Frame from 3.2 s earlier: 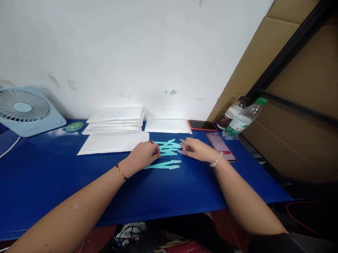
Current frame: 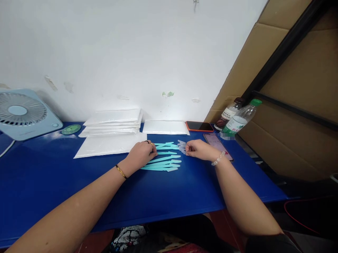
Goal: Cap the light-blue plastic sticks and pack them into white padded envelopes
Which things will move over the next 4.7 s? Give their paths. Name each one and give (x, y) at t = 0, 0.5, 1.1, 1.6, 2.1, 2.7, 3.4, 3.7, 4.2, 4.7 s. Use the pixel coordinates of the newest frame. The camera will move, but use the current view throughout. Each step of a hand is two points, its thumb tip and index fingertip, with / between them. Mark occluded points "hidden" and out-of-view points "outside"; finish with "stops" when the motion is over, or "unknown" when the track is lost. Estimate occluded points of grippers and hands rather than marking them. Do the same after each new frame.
left hand: (157, 153)/(153, 156) (159, 153)/(157, 155) (163, 168)/(163, 159) (166, 167)/(162, 164) (170, 170)/(166, 161) (158, 150)/(156, 149) (156, 148)/(155, 148) (159, 149)/(157, 149) (157, 150)/(157, 150) (156, 148)/(154, 150)
right hand: (187, 154)/(188, 154) (180, 155)/(181, 155) (182, 163)/(183, 161) (179, 162)/(180, 161) (185, 151)/(185, 150) (184, 149)/(187, 150) (184, 146)/(183, 146) (181, 148)/(181, 148) (187, 146)/(185, 146) (186, 147)/(186, 148)

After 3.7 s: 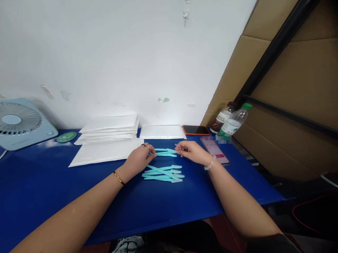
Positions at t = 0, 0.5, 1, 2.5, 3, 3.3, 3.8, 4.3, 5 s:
left hand: (156, 155)/(154, 155) (154, 156)/(154, 155) (152, 154)/(151, 156) (149, 153)/(147, 155) (150, 152)/(147, 154) (150, 152)/(147, 154) (152, 150)/(153, 147) (151, 151)/(150, 152) (150, 150)/(148, 153)
right hand: (178, 153)/(177, 153) (183, 151)/(182, 150) (183, 152)/(183, 152) (181, 151)/(181, 152) (179, 148)/(180, 148) (177, 147)/(180, 147) (181, 146)/(180, 144) (180, 151)/(181, 151) (179, 153)/(181, 153)

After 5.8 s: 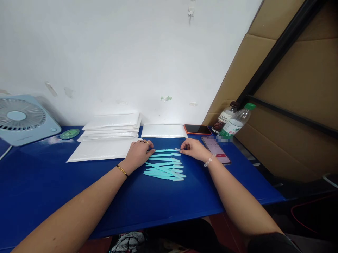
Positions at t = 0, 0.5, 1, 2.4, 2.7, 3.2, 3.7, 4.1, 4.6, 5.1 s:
first bunch of light-blue plastic sticks: (165, 167) (164, 167) (165, 166) (172, 147) (172, 147) (180, 144) (179, 151) (180, 150) (177, 151) (175, 143)
white padded envelope: (105, 149) (105, 149) (105, 149) (106, 148) (106, 148) (141, 174) (141, 158) (146, 156) (149, 154) (146, 150)
left hand: (154, 150)/(152, 149) (155, 151)/(152, 151) (158, 151)/(155, 150) (117, 151)/(127, 145) (113, 154)/(127, 144) (152, 166)/(148, 140) (144, 167)/(154, 143) (144, 164)/(155, 142) (148, 163)/(159, 142) (145, 160)/(157, 139)
right hand: (181, 152)/(182, 151) (181, 151)/(182, 151) (175, 153)/(174, 149) (179, 155)/(179, 153) (177, 154)/(179, 153) (184, 151)/(183, 151) (187, 156)/(185, 155) (189, 153)/(184, 152) (186, 152)/(181, 151) (184, 145)/(179, 143)

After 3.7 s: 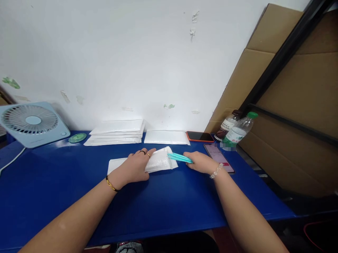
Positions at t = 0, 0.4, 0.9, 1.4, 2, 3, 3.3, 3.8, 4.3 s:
first bunch of light-blue plastic sticks: (181, 158) (182, 157) (179, 158) (177, 150) (169, 139) (158, 133) hidden hidden hidden
white padded envelope: (144, 164) (148, 162) (151, 160) (150, 155) (151, 151) (140, 153) (141, 152) (157, 181) (164, 175)
left hand: (146, 173)/(156, 149) (146, 170)/(158, 148) (150, 169)/(161, 149) (148, 166)/(159, 146) (149, 161)/(156, 140) (150, 158)/(152, 134) (149, 156)/(154, 136) (158, 185)/(162, 167) (159, 197)/(160, 194)
right hand: (189, 163)/(187, 163) (191, 161)/(187, 159) (188, 159)/(183, 158) (186, 152)/(181, 150) (177, 136)/(164, 133) (155, 124)/(158, 120) (162, 131)/(163, 129) unknown

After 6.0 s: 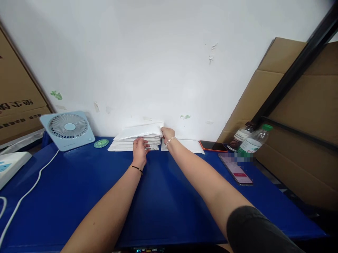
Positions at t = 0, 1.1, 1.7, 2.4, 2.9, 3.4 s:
white padded envelope: (183, 145) (179, 168) (181, 169) (191, 158) (175, 153) (174, 141)
second bunch of light-blue plastic sticks: hidden hidden hidden (197, 169) (188, 168) (186, 171)
left hand: (144, 138)/(143, 139) (170, 171)/(169, 167) (163, 178)/(173, 163) (181, 153)/(184, 146) (167, 147)/(171, 136) (167, 133)/(170, 124)

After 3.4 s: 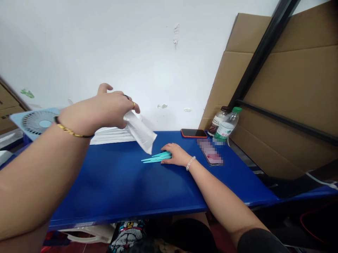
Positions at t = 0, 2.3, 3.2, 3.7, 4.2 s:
white padded envelope: (137, 130) hidden (98, 156) stops
right hand: (162, 162)/(160, 151) (170, 153)/(164, 152) (172, 148)/(172, 150) (174, 149)/(174, 148) (173, 150)/(175, 151)

